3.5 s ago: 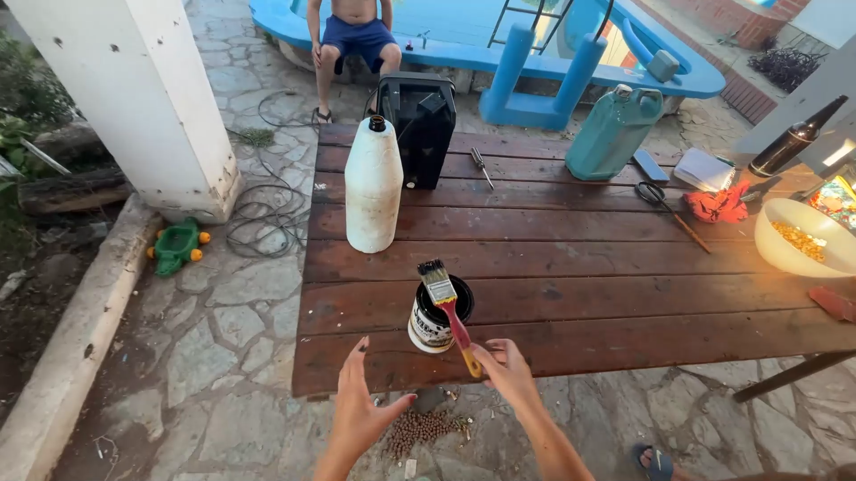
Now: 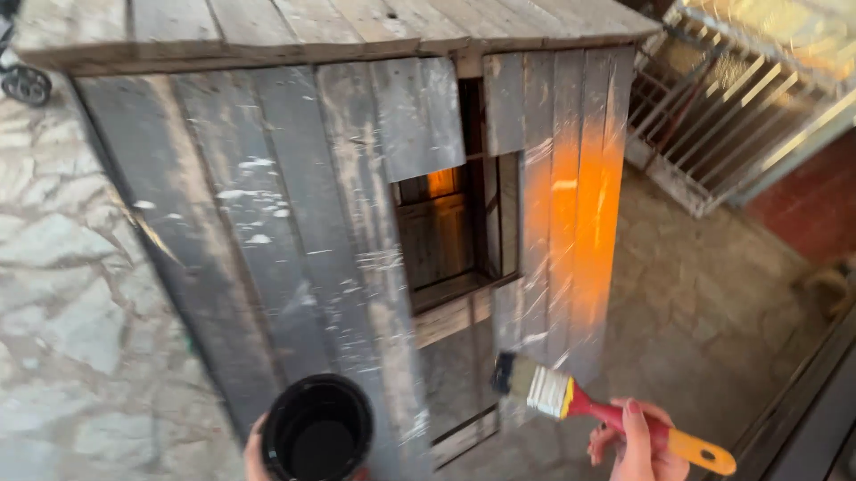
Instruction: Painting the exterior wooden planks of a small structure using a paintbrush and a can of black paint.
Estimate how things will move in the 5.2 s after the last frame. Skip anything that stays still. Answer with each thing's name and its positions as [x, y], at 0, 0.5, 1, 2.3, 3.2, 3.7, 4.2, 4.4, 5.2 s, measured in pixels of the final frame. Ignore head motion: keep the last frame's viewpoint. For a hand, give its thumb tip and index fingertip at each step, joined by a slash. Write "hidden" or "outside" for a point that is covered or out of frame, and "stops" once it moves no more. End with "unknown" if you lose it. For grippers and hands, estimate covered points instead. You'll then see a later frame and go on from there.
white can of black paint: hidden [498, 413] [580, 411] [603, 361] [666, 302] [649, 303] [586, 297] [567, 271] [416, 325]
paintbrush with red and yellow handle: [599, 410] [713, 362] [718, 391] [729, 303] [685, 265] [661, 241] [643, 239] [631, 241] [544, 83]
right hand: [638, 410]/[624, 412] [756, 349]/[743, 365] [699, 390]/[698, 395] [748, 277]/[724, 293] [659, 265]/[651, 274] [655, 208]/[653, 223] [646, 216]/[641, 232] [635, 230]/[623, 237] [547, 81]/[540, 80]

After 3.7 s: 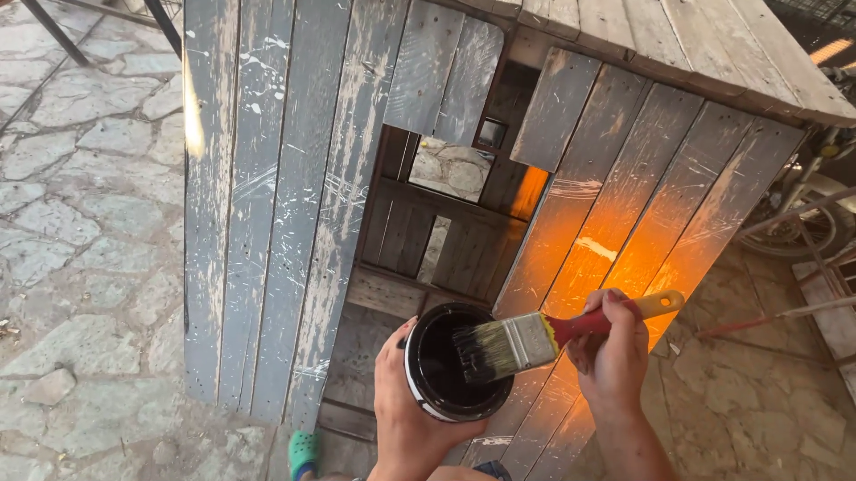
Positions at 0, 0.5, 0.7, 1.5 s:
white can of black paint: [456, 362] [399, 308] [383, 265] [358, 282]
paintbrush with red and yellow handle: [564, 330] [534, 309] [503, 298] [551, 81]
left hand: [490, 405]/[422, 326] [430, 348]/[371, 273] [416, 293]/[362, 228] [351, 260]/[357, 245]
right hand: [606, 299]/[589, 314] [574, 292]/[556, 307] [534, 291]/[520, 293] [563, 79]/[561, 77]

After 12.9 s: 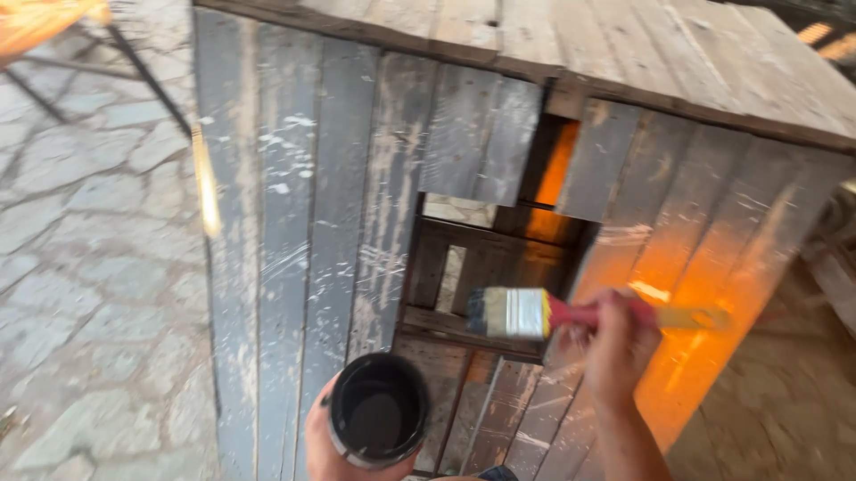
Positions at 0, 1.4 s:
paintbrush with red and yellow handle: [582, 315] [491, 335]
right hand: [606, 295]/[584, 311] [507, 321]/[492, 324]

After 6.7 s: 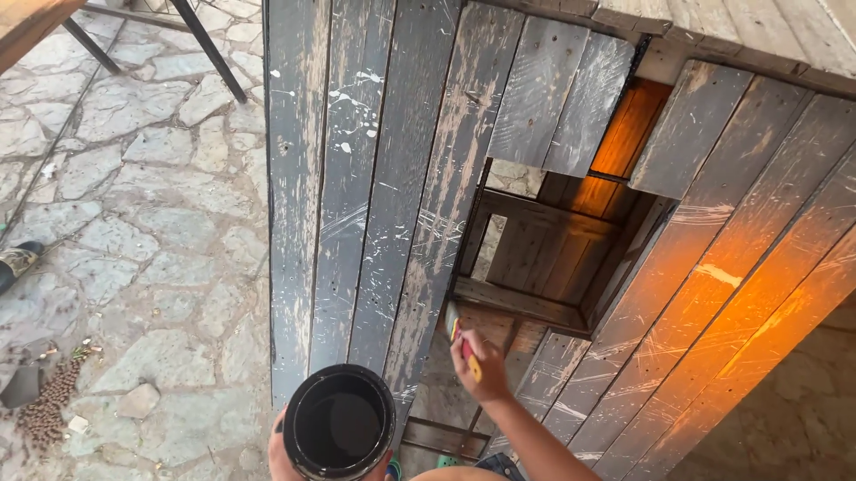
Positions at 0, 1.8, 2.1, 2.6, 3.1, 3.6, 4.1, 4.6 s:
white can of black paint: hidden [387, 408] [394, 403] [394, 400] [401, 389] [435, 372] [444, 365] [452, 348]
paintbrush with red and yellow handle: [463, 342] [491, 353] [504, 346] [496, 335] [562, 335] [526, 366] [551, 358] [581, 352]
right hand: [458, 338]/[459, 342] [483, 352]/[482, 354] [494, 345]/[495, 351] [489, 332]/[490, 338] [562, 332]/[556, 333] [519, 354]/[514, 370] [552, 345]/[542, 357] [585, 337]/[572, 350]

